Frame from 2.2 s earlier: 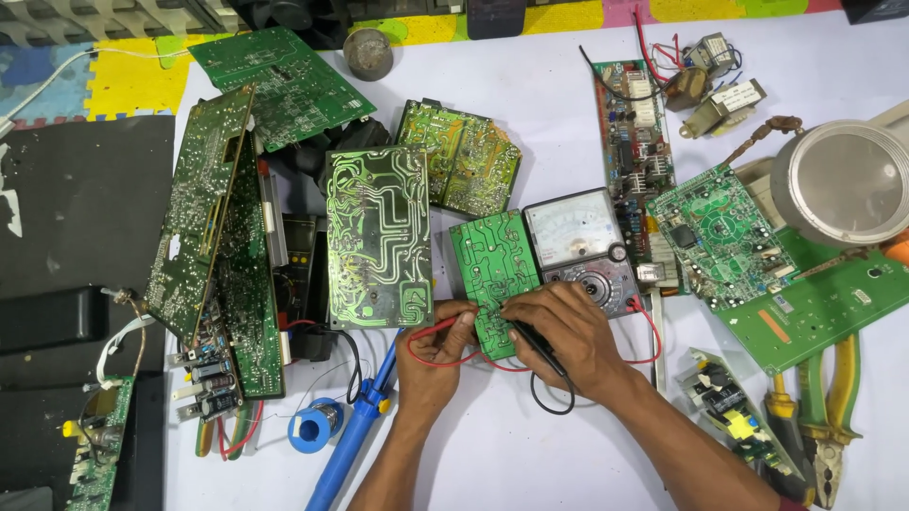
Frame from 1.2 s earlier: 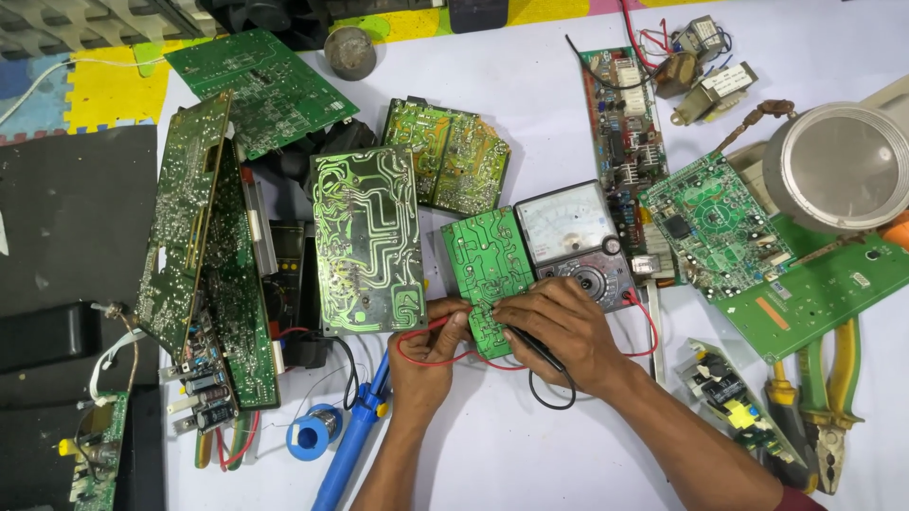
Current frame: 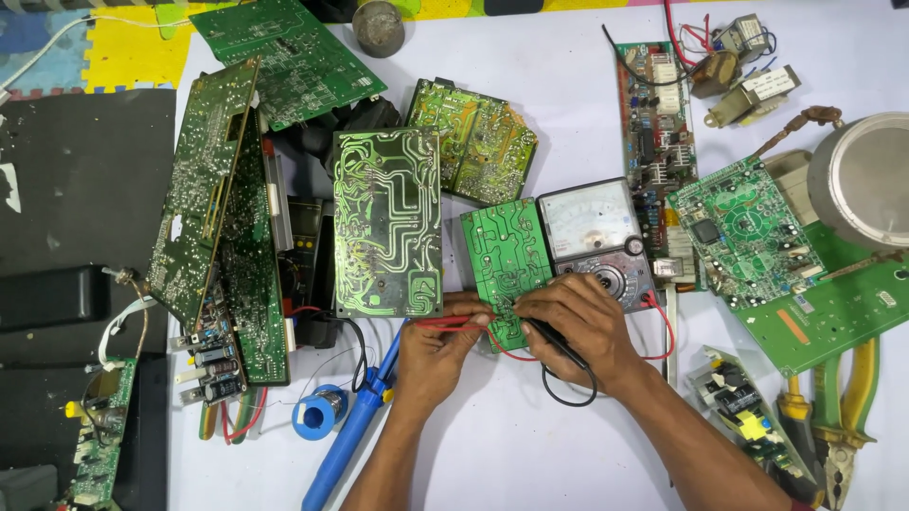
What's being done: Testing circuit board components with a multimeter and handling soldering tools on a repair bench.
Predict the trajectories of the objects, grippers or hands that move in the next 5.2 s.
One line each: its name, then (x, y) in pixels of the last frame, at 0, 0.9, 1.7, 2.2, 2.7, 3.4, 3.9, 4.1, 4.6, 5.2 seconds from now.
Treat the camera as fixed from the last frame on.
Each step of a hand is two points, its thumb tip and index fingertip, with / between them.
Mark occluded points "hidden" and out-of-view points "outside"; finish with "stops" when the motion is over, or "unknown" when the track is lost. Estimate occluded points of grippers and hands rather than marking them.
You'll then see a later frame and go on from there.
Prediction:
red multimeter probe: (449, 321) (450, 319) (440, 318) (453, 316) (454, 316) (462, 318) (468, 324) stops
left hand: (486, 318)/(488, 312) (485, 314)/(488, 308) (476, 308)/(481, 300) (490, 310)/(493, 304) (486, 309)/(487, 302) (498, 311)/(497, 300) stops

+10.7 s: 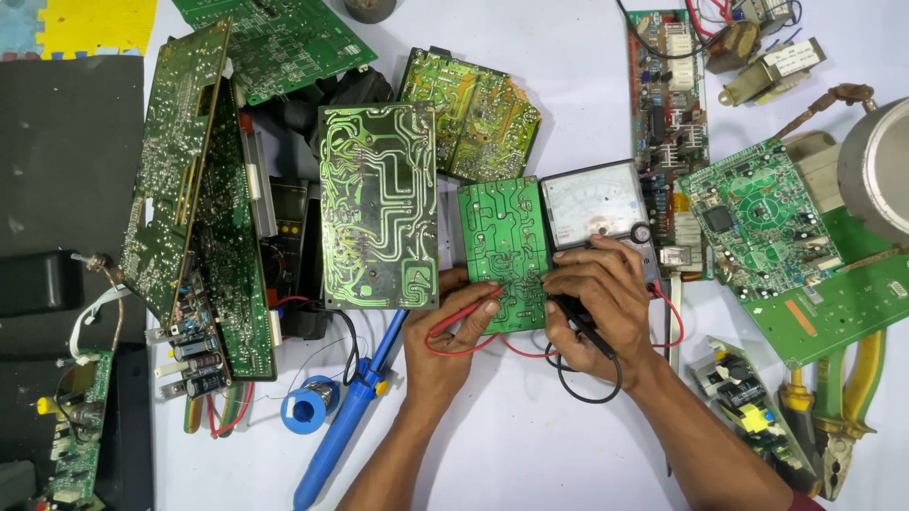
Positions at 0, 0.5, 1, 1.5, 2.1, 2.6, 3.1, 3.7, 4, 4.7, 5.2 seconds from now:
red multimeter probe: (459, 314) (482, 324) (463, 319) (489, 346) (489, 344) (486, 340) (485, 331) (481, 331) (478, 328) (483, 332) (485, 334)
left hand: (501, 307)/(499, 292) (519, 307)/(518, 292) (496, 306)/(496, 291) (518, 321)/(517, 305) (517, 318)/(517, 302) (518, 318)/(516, 301) (515, 315)/(513, 298) (515, 316)/(512, 301) (508, 314)/(508, 297) stops

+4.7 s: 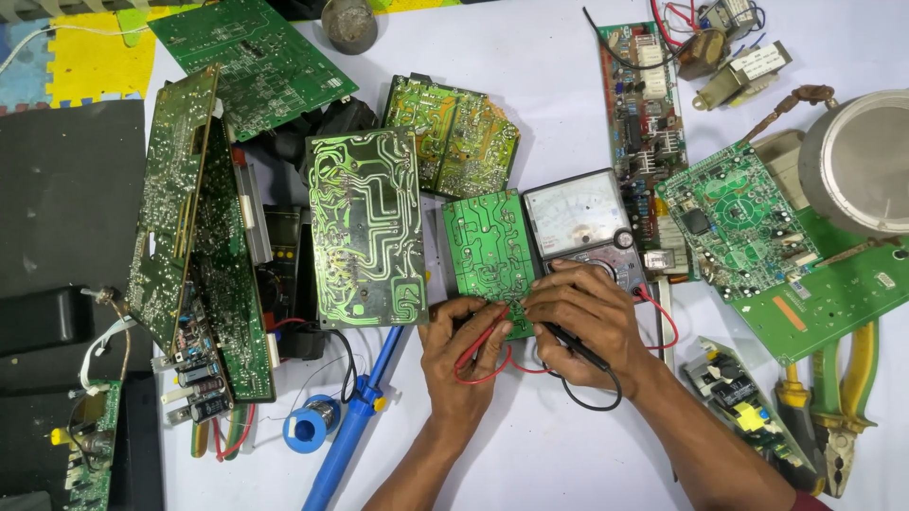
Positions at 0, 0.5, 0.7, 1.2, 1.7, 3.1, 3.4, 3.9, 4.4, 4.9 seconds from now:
red multimeter probe: (476, 343) (477, 345) (472, 345) (479, 347) (457, 337) (475, 330) (472, 330) (471, 333) (470, 332) (477, 336)
black multimeter probe: (574, 345) (573, 336) (577, 345) (579, 345) (571, 349) (577, 325) (580, 341) (577, 340) (570, 343) (564, 347)

